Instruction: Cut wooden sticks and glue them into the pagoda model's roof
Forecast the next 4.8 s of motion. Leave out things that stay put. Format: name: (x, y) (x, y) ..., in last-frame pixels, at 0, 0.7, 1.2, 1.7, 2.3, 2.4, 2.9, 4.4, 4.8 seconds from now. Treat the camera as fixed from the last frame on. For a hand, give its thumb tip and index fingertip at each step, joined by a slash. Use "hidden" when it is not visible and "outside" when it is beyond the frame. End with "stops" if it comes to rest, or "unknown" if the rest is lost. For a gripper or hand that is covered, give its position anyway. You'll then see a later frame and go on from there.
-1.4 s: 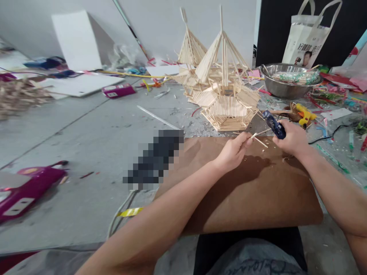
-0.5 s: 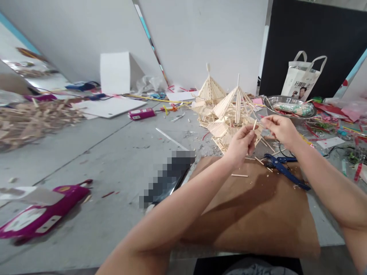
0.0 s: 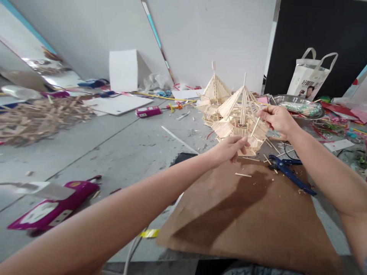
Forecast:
thin wooden stick: (255, 127) (250, 116) (248, 115) stops
left hand: (251, 138)/(251, 146) (250, 119)/(252, 128) (250, 119)/(248, 129) stops
right hand: (253, 112)/(260, 117) (247, 108)/(254, 104) (243, 108)/(253, 99) stops

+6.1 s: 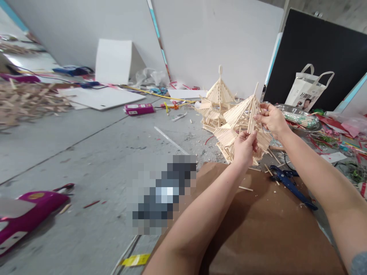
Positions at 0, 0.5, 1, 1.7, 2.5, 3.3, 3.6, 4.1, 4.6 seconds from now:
thin wooden stick: (253, 124) (254, 123) (267, 136) (258, 179) (253, 173) stops
thin wooden stick: hidden hidden hidden hidden (286, 151) (263, 144) (257, 136) (256, 125) (254, 122)
left hand: (258, 129)/(252, 136) (258, 130)/(252, 137) (270, 148)/(267, 152) (248, 181)/(248, 182) (246, 178)/(245, 181) (269, 147)/(269, 156) (259, 139)/(261, 143) (259, 132)/(260, 142) (259, 131)/(257, 138)
right hand: (250, 114)/(259, 108) (251, 114)/(260, 108) (281, 146)/(280, 147) (267, 162)/(266, 163) (294, 148)/(294, 147) (272, 175)/(265, 170) (270, 138)/(268, 136) (256, 120)/(261, 117) (253, 119)/(259, 111)

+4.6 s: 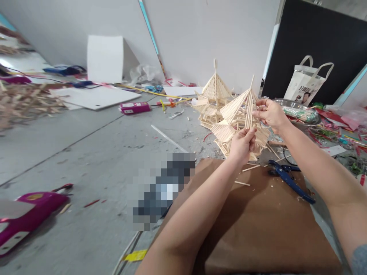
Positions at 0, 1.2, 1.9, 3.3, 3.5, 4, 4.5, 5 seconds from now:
blue-handled cutter: (288, 179) (288, 179) (288, 179) (288, 175) (290, 173) (312, 156) (297, 172) (293, 163)
thin wooden stick: (251, 117) (251, 116) (251, 117) (283, 127) (288, 136) (279, 154) (278, 162) (271, 153)
left hand: (257, 126)/(255, 133) (253, 130)/(252, 134) (249, 130)/(254, 131) (277, 140)/(276, 145) (280, 146)/(278, 152) (272, 165)/(271, 169) (270, 173)/(270, 175) (261, 164)/(262, 169)
right hand: (250, 113)/(256, 105) (248, 110)/(257, 103) (249, 109)/(257, 104) (288, 185)/(294, 184) (292, 180)/(295, 181) (304, 168)/(302, 159) (292, 184)/(276, 175) (290, 179)/(287, 162)

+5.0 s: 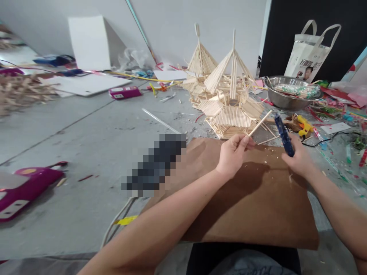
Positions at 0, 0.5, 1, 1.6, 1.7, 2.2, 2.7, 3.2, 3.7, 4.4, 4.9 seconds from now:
blue-handled cutter: (283, 134) (270, 148) (268, 151) (268, 151) (268, 151) (268, 152) (268, 152) (269, 151) (268, 149) (277, 143) (283, 142)
thin wooden stick: (259, 125) (269, 134) (270, 136) (272, 139) (272, 139) (270, 138) (270, 137) (272, 135) (267, 147) (264, 157) (254, 158)
left hand: (248, 137)/(251, 144) (257, 144)/(256, 151) (254, 147)/(257, 152) (253, 149)/(255, 154) (254, 149)/(255, 154) (255, 150)/(255, 156) (254, 150)/(256, 155) (256, 150)/(258, 152) (260, 142)/(274, 169) (268, 157)/(267, 164) (262, 153)/(254, 166)
right hand: (283, 154)/(280, 138) (277, 162)/(271, 142) (276, 164)/(269, 144) (275, 165)/(267, 147) (275, 166)/(267, 147) (275, 166)/(267, 148) (275, 167)/(268, 149) (276, 165)/(272, 153) (281, 152)/(279, 141) (285, 147)/(285, 129) (288, 144)/(284, 132)

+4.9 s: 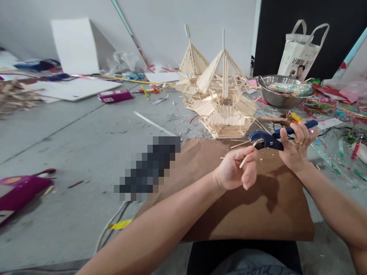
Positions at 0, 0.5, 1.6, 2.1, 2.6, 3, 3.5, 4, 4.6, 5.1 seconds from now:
blue-handled cutter: (276, 138) (280, 131) (270, 145) (270, 145) (269, 145) (267, 147) stops
thin wooden stick: (248, 155) (250, 138) (261, 139) (262, 139) (258, 141) (260, 139) (261, 139) (260, 139) (260, 140) (259, 143)
left hand: (255, 150)/(248, 163) (250, 144)/(245, 154) (255, 148)/(258, 153) (254, 146)/(256, 154) (253, 147)/(252, 153) (250, 147)/(253, 147) (251, 147)/(255, 147) (251, 147)/(250, 152) (255, 146)/(261, 146) (258, 147)/(259, 155)
right hand: (282, 141)/(277, 129) (283, 145)/(281, 126) (280, 159)/(268, 142) (280, 159)/(268, 142) (278, 160)/(268, 146) (273, 159)/(266, 146) (274, 162)/(266, 147) (272, 161)/(265, 147) (272, 161)/(264, 145) (274, 163)/(262, 144)

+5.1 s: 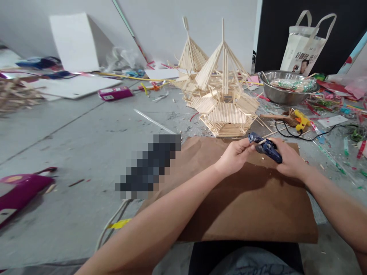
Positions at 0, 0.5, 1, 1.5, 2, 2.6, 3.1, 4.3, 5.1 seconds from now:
left hand: (260, 146)/(261, 154) (260, 147)/(266, 150) (255, 146)/(255, 150) (257, 146)/(262, 148) (260, 148)/(257, 156) (254, 145)/(257, 145) (260, 147)/(258, 157) (259, 148)/(251, 157) (260, 145)/(260, 151)

